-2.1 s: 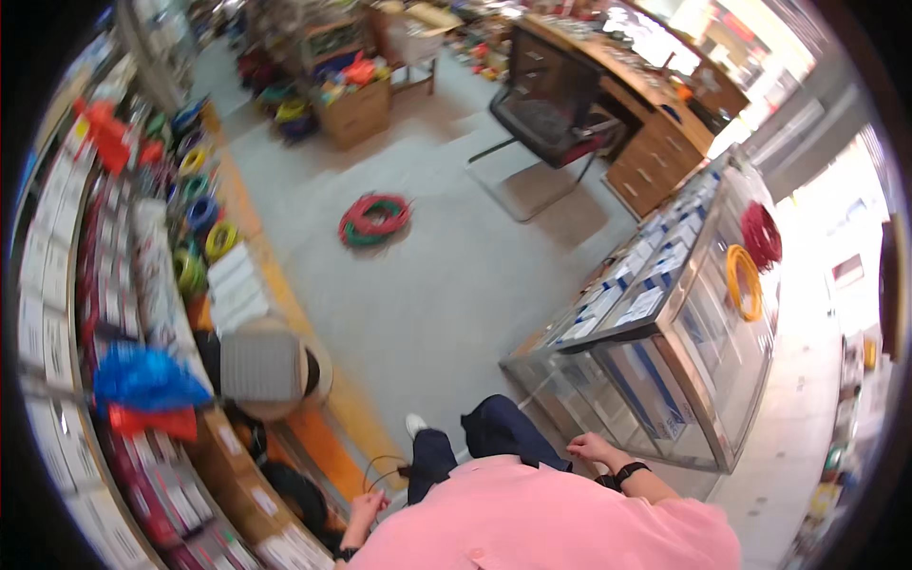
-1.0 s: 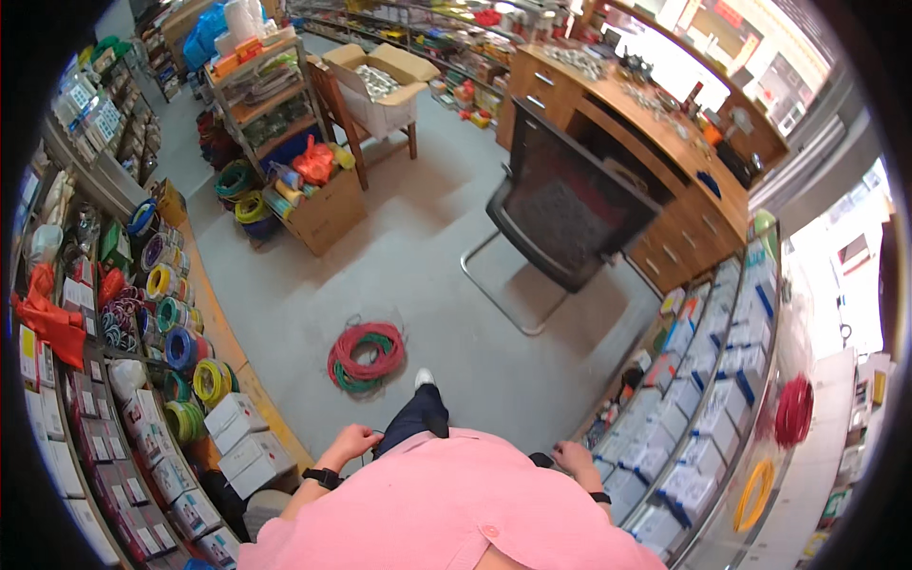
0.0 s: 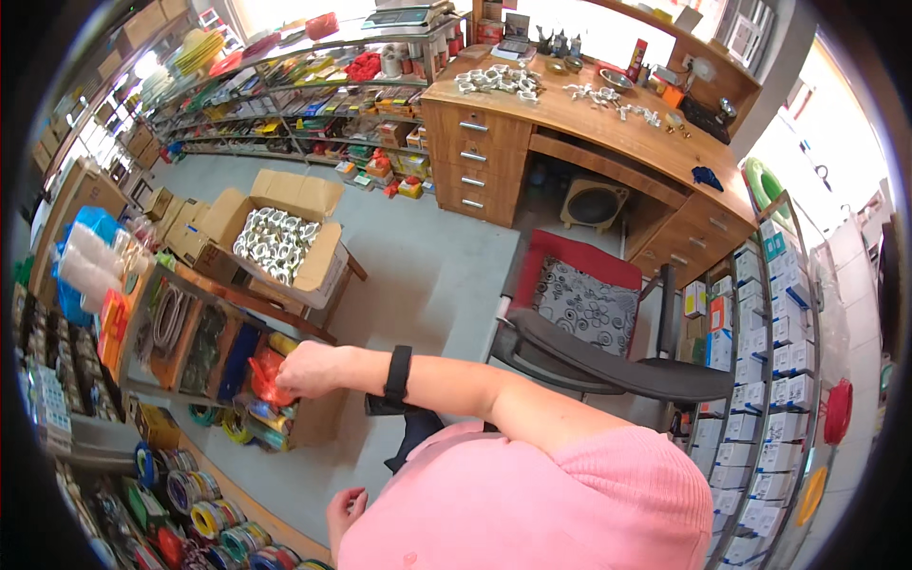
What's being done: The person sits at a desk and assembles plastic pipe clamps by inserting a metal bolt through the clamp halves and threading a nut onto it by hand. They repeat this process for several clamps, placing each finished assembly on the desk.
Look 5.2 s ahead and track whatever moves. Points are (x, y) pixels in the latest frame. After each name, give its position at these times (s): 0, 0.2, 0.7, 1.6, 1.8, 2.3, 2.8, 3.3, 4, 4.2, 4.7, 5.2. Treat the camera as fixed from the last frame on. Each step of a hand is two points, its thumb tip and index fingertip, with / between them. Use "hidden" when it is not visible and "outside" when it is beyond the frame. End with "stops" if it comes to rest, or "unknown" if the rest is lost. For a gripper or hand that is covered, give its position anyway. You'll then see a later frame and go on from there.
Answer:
black mesh office chair with red seat: (591, 321) (591, 321) (591, 321) (574, 179) (577, 120) (577, 120) (577, 120) (592, 151) (591, 202) (591, 214) (590, 238) (590, 238)
left hand: (363, 500)/(361, 497) (318, 430)/(315, 431) (345, 274)/(344, 271) (392, 190)/(389, 198) (413, 162)/(410, 170) (460, 157)/(459, 164) (496, 145)/(497, 153) (495, 153)/(496, 161) (517, 188)/(516, 201) (556, 186)/(549, 191) (553, 190)/(549, 198) (551, 203)/(547, 208)
right hand: (296, 395)/(299, 386) (302, 307)/(306, 306) (453, 181)/(456, 182) (475, 278)/(471, 297) (444, 258)/(442, 275) (500, 235)/(499, 249) (539, 206)/(534, 223) (556, 203)/(560, 217) (695, 206)/(691, 218) (673, 232)/(668, 237) (670, 230)/(669, 235) (702, 276)/(707, 270)

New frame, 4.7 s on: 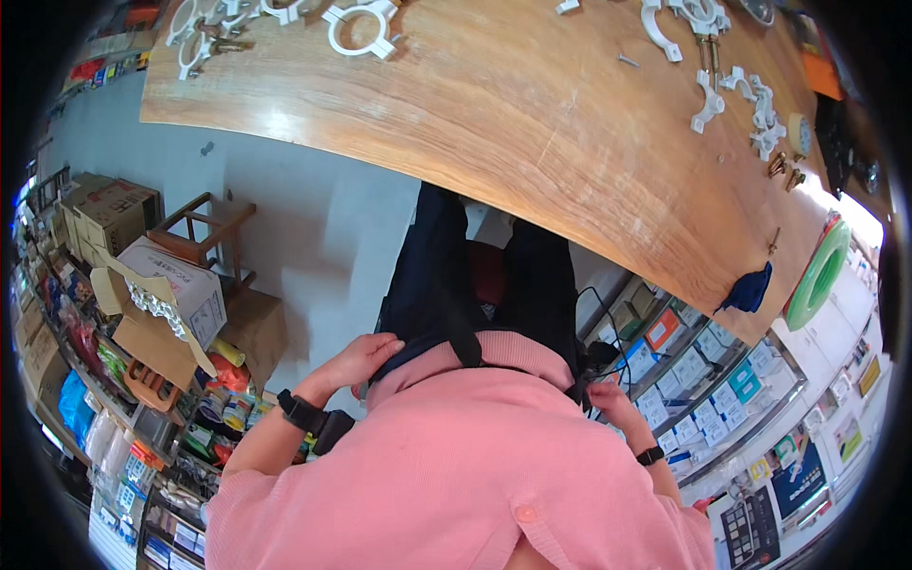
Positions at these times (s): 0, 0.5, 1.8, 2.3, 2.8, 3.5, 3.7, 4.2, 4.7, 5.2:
white plastic clamp half: hidden hidden (750, 96) (750, 96) (750, 96) (745, 96) (743, 105) (730, 128) (726, 153) (722, 142)
left hand: (402, 343)/(393, 355) (403, 342)/(395, 351) (507, 295)/(511, 285) (677, 338)/(674, 310) (717, 99)/(704, 85) (725, 117)/(731, 98) (736, 155)/(762, 115) (720, 154)/(745, 119) (732, 167)/(745, 135) (726, 156)/(733, 110)
right hand: (588, 400)/(584, 398) (622, 390)/(641, 378) (623, 345)/(628, 336) (745, 391)/(753, 380) (737, 209)/(743, 191) (766, 104)/(764, 96) (777, 133)/(771, 123) (744, 166)/(742, 150) (742, 171)/(748, 164) (744, 165)/(746, 155)

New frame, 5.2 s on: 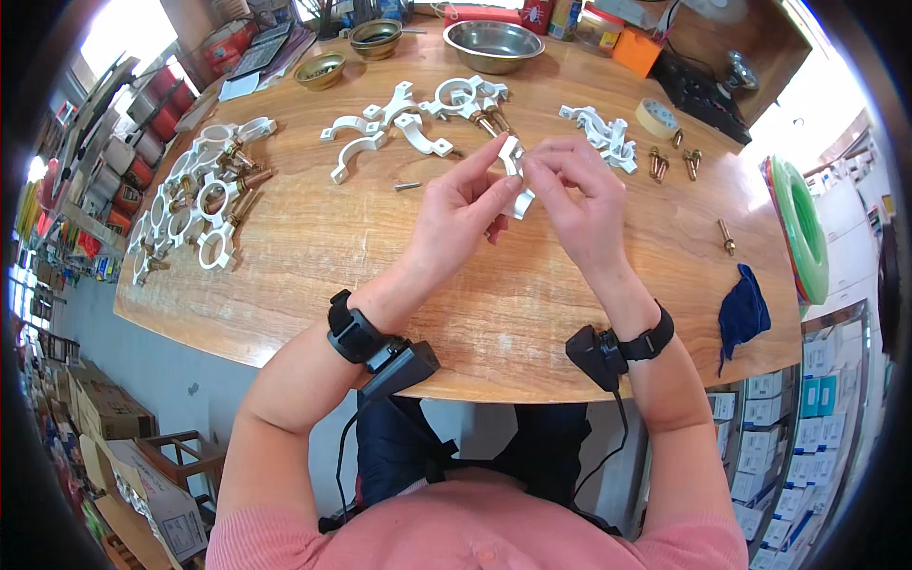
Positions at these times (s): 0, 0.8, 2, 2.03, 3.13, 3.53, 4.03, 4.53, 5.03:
white plastic clamp half: (514, 177) (514, 181) (523, 189) (521, 188) (517, 188) (472, 172) (415, 288) (411, 278) (410, 265)
shallow brass dish of small hardware: (321, 70) (321, 70) (321, 70) (321, 70) (321, 70) (321, 70) (315, 70) (326, 56) (371, 20)
small silver bolt: hidden hidden hidden hidden (529, 180) (489, 217) (424, 278) (419, 267) (416, 251)
left hand: (516, 181)/(505, 141) (518, 189)/(505, 154) (532, 204)/(523, 168) (529, 203)/(521, 168) (523, 202)/(512, 166) (457, 172)/(455, 138) (393, 293)/(432, 256) (388, 280)/(429, 249) (385, 265)/(422, 231)
right hand: (532, 166)/(530, 155) (530, 159)/(526, 158) (549, 174)/(545, 174) (550, 171)/(545, 171) (544, 173)/(537, 170) (523, 62)/(529, 60) (332, 79)/(332, 69) (335, 71)/(332, 67) (381, 27)/(383, 20)

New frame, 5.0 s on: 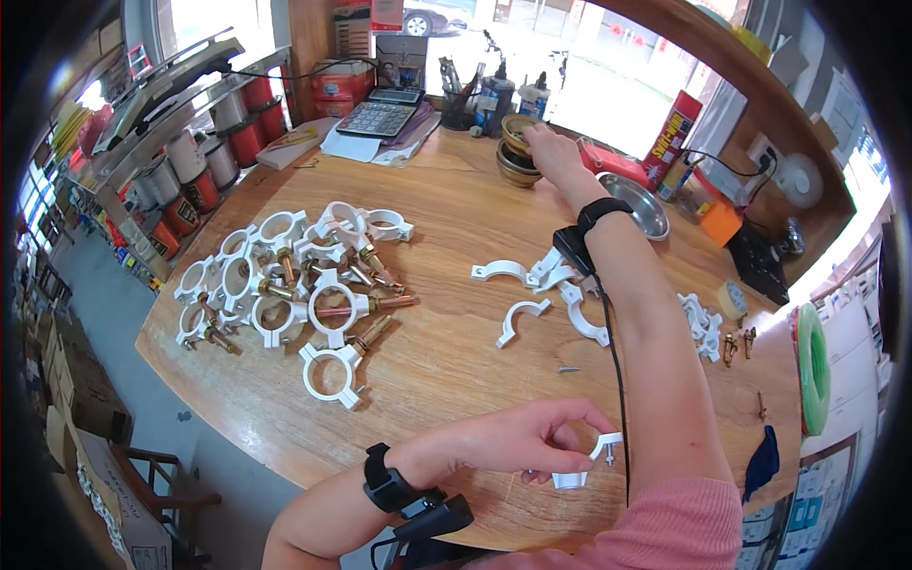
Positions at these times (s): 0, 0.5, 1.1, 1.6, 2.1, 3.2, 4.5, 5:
white plastic clamp half: (589, 457) (588, 451) (594, 452) (591, 450) (589, 441) (698, 409) (660, 393) (655, 385)
shallow brass dish of small hardware: (522, 135) (524, 148) (519, 153) (526, 146) (645, 176) (650, 217) stops
deeper brass bowl with dark contents: (517, 167) (517, 167) (518, 173) (510, 165) (633, 190) (651, 233) stops
small silver bolt: (610, 455) (609, 447) (614, 447) (611, 446) (607, 438) (710, 402) hidden hidden
left hand: (585, 465)/(608, 433) (584, 458)/(606, 428) (591, 458)/(609, 429) (590, 455)/(607, 426) (585, 451)/(600, 420) (697, 428)/(697, 383) (666, 406)/(657, 372) (661, 399)/(648, 369)
right hand: (529, 147)/(532, 140) (528, 170)/(529, 159) (525, 145)/(540, 145) (541, 163)/(534, 162) (653, 187)/(649, 187) unknown

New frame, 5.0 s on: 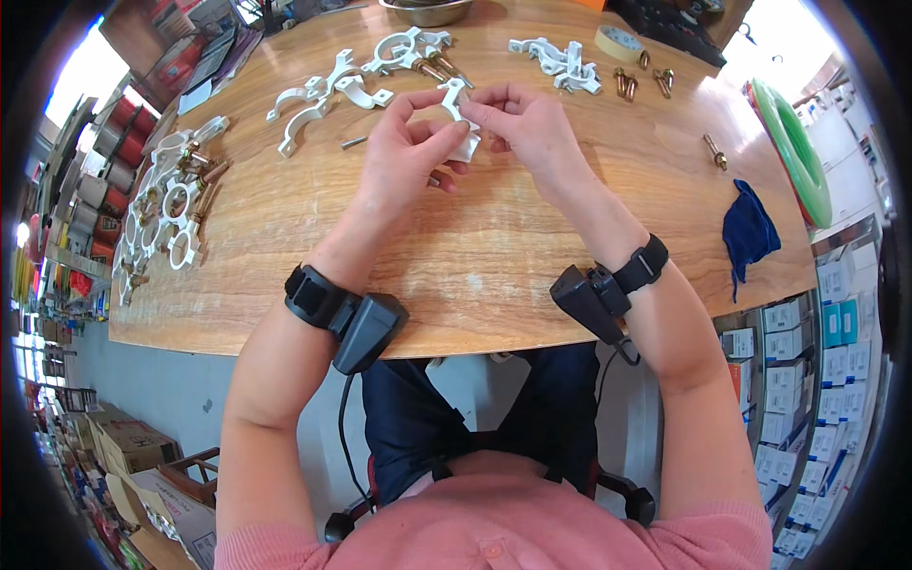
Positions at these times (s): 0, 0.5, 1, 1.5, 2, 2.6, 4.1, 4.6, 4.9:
white plastic clamp half: (457, 117) (457, 116) (458, 119) (459, 120) (456, 121) (434, 151) (425, 147) (432, 149) (463, 172)
small silver bolt: hidden (468, 106) (467, 110) (467, 109) (464, 110) (429, 192) (427, 188) (434, 189) (462, 216)
left hand: (462, 124)/(445, 105) (460, 123)/(443, 101) (461, 124)/(446, 102) (462, 126)/(446, 106) (459, 126)/(445, 105) (432, 121)/(452, 112) (426, 102)/(443, 102) (438, 105)/(462, 107) (482, 132)/(495, 128)
right hand: (475, 87)/(469, 113) (474, 93)/(465, 117) (467, 105)/(468, 114) (468, 113)/(472, 114) (473, 118)/(474, 114) (510, 130)/(514, 128) (582, 67)/(543, 50) (471, 104)/(465, 112) (501, 128)/(502, 138)

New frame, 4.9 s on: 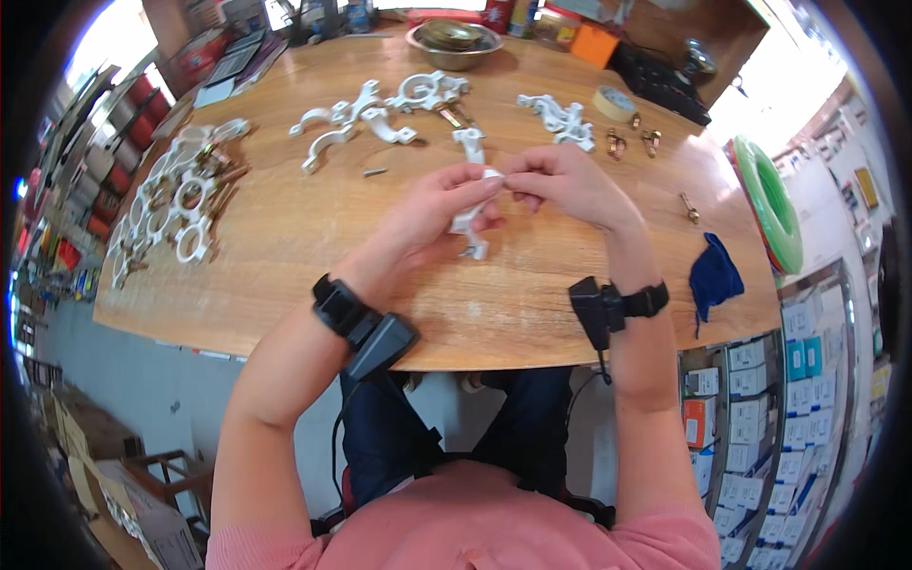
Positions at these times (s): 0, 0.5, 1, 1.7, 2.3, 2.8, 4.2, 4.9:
white plastic clamp half: (472, 214) (469, 213) (444, 191) (499, 181) (483, 169) stops
small silver bolt: (467, 252) (468, 251) (470, 209) hidden hidden hidden hidden hidden
short silver screw: (488, 161) (503, 177) (537, 182) hidden hidden hidden hidden hidden
left hand: (494, 182)/(503, 180) (481, 166)/(491, 170) (432, 138)/(436, 152) (447, 139)/(449, 108) (485, 190)/(474, 138) (481, 186)/(468, 145) (488, 189)/(474, 155) (487, 187)/(473, 161)
right hand: (509, 180)/(507, 188) (509, 181)/(505, 173) (546, 181)/(555, 175) (533, 152)/(530, 166) (502, 153)/(496, 160) (505, 143)/(495, 161) (498, 158)/(493, 179) (500, 153)/(491, 170)

